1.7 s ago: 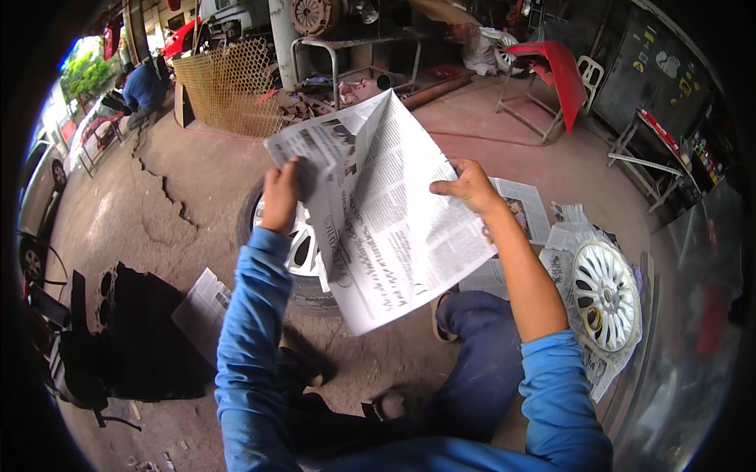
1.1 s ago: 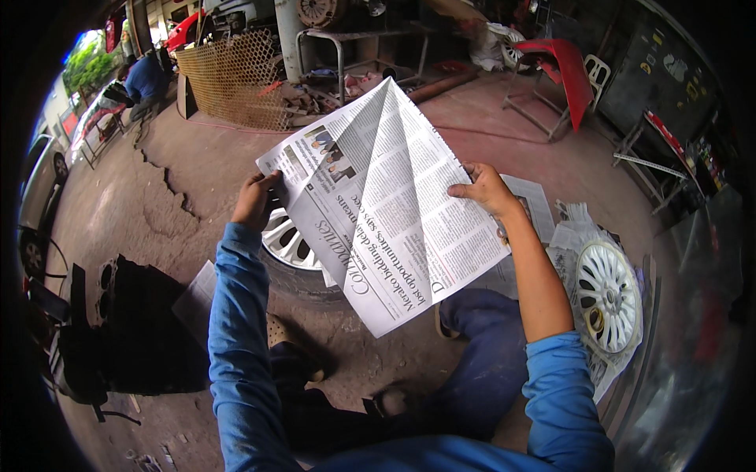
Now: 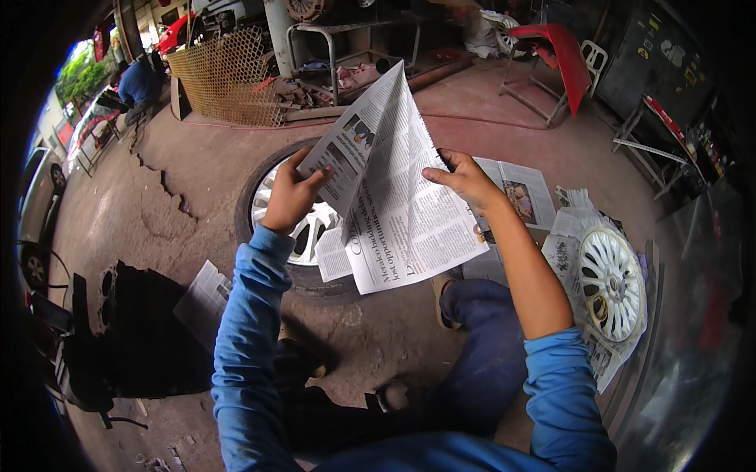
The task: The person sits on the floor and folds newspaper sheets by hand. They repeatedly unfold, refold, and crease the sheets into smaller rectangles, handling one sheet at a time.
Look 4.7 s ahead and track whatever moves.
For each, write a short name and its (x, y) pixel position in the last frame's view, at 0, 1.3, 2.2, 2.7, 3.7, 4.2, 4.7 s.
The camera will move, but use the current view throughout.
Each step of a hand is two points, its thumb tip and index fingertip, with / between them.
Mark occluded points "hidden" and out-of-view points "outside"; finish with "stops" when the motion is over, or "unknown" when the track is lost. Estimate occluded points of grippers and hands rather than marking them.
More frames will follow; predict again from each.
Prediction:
folded newspaper sheet: (396, 189) (430, 240) (467, 218) (465, 207) (345, 208) (387, 211) (408, 267)
folded newspaper sheet: (334, 253) (334, 253) (369, 210) (349, 230) (324, 196) (328, 216) (380, 268)
left hand: (330, 170)/(330, 158) (426, 226)/(417, 223) (368, 217)/(339, 202) (334, 200)/(327, 200) (273, 118)/(300, 102) (265, 121)/(281, 112) (292, 127)/(314, 119)
right hand: (424, 174)/(420, 164) (419, 210)/(418, 209) (471, 149)/(460, 163) (480, 134)/(461, 160) (340, 162)/(335, 170) (355, 166)/(365, 166) (340, 183)/(333, 141)

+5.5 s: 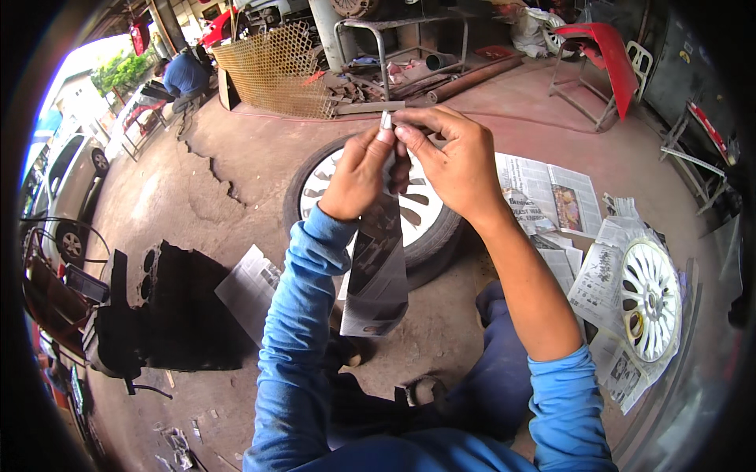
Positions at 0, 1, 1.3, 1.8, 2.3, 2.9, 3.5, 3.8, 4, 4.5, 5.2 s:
folded newspaper sheet: hidden hidden hidden hidden hidden hidden (360, 145) (342, 144) (325, 141) (380, 126) hidden
folded newspaper sheet: (378, 250) (389, 245) (379, 249) (421, 246) (395, 238) (427, 200) (364, 174) (352, 173) (338, 172) (388, 185) (394, 228)
left hand: (382, 129)/(396, 151) (414, 133)/(422, 121) (414, 139)/(415, 139) (437, 177)/(449, 167) (345, 132)/(357, 125) (410, 159)/(398, 166) (322, 152)/(333, 153) (302, 150)/(315, 146) (296, 155)/(311, 147) (376, 182)/(378, 176) (350, 146)/(363, 154)
right hand: (403, 131)/(402, 120) (405, 119)/(411, 116) (397, 124)/(399, 118) (423, 110)/(433, 107) (394, 224)/(391, 205) (417, 180)/(417, 162) (405, 202)/(412, 198) (402, 210)/(412, 211) (404, 215)/(413, 216) (391, 170)/(411, 184) (387, 200)/(392, 181)

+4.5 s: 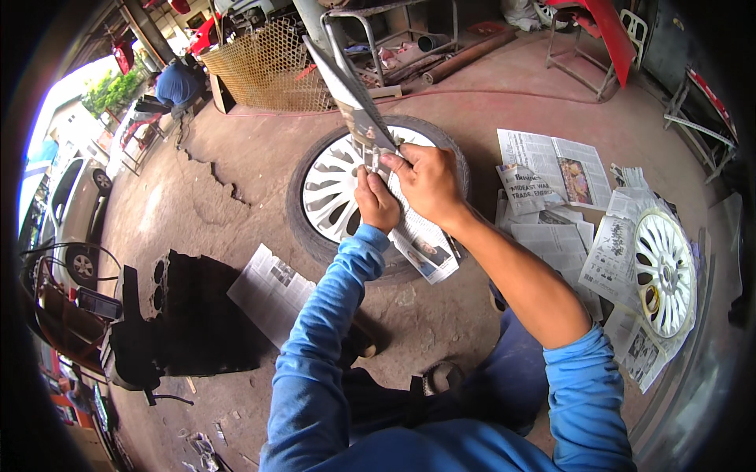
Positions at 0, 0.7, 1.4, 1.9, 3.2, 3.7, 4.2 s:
folded newspaper sheet: (384, 171) (392, 215) (440, 254) (452, 276) (425, 230) (457, 183) (403, 159)
left hand: (372, 169)/(374, 163) (338, 136)/(354, 142) (351, 118)/(369, 121) (348, 114)/(367, 122) (394, 109)/(403, 105) (435, 170)/(423, 174) (363, 133)/(360, 143)
right hand: (383, 156)/(406, 169) (383, 188)/(386, 167) (395, 173)/(401, 166) (395, 173)/(400, 164) (399, 207)/(392, 180) (443, 139)/(447, 129) (428, 163)/(429, 157)

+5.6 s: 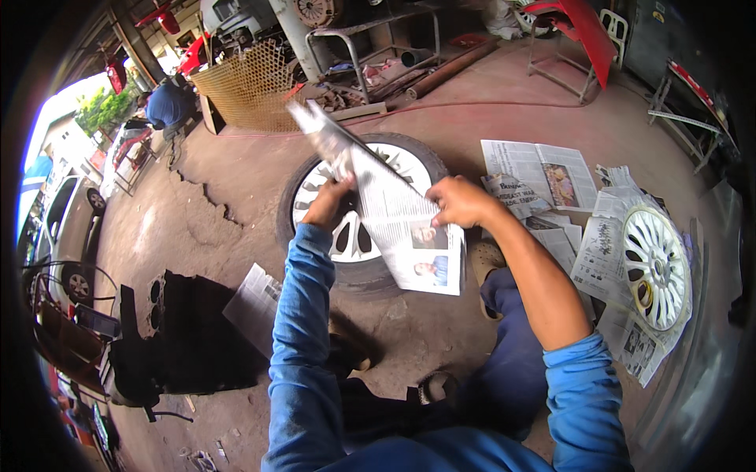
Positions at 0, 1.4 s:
folded newspaper sheet: (387, 206) (388, 298)
left hand: (349, 174)/(358, 175) (292, 145)/(296, 163)
right hand: (435, 223)/(430, 205) (343, 257)/(367, 210)

